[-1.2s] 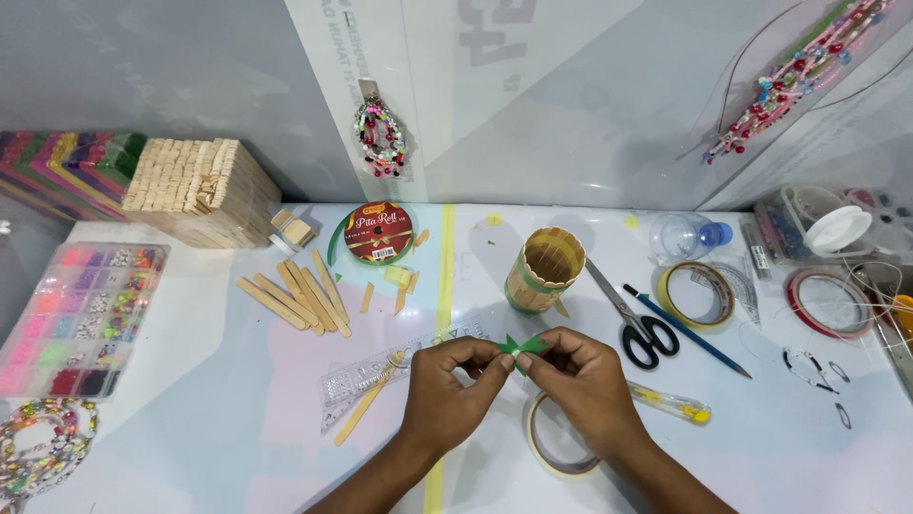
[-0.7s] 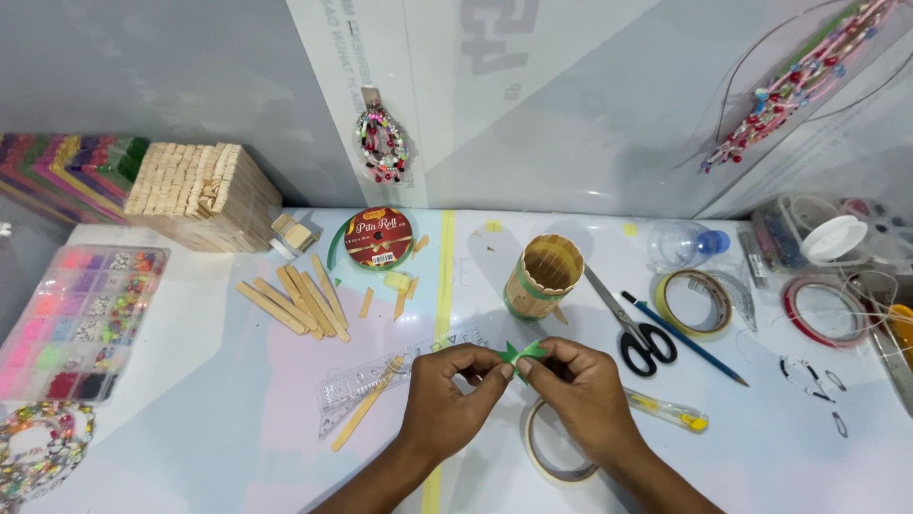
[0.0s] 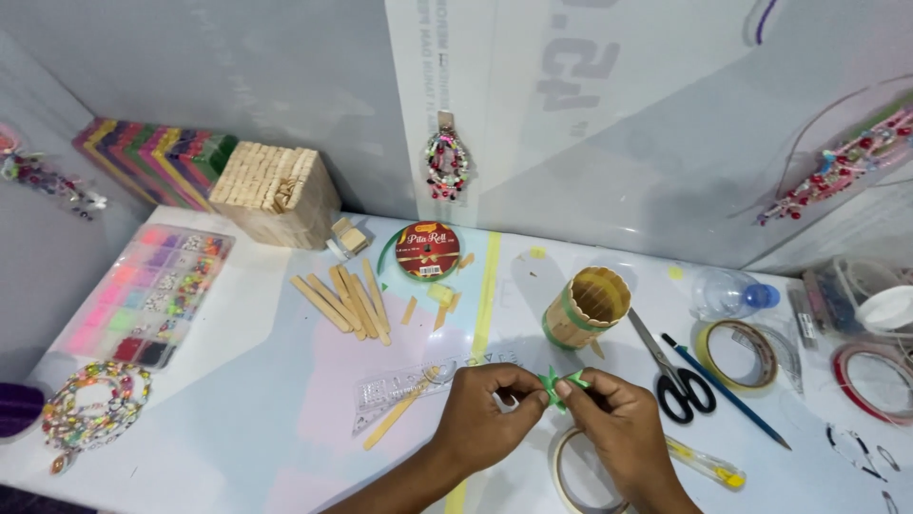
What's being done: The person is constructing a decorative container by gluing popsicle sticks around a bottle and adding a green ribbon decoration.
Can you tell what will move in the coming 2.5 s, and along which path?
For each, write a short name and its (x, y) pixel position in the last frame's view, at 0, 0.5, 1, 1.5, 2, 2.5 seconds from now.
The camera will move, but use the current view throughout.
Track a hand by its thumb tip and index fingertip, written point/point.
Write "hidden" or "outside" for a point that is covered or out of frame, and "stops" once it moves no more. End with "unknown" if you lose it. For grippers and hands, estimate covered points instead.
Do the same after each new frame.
green ribbon bow: (561, 384) (556, 377) (553, 380) (553, 379) stops
right hand: (561, 385)/(563, 405) (559, 391)/(556, 391) (553, 392)/(549, 397) (556, 394)/(551, 393) stops

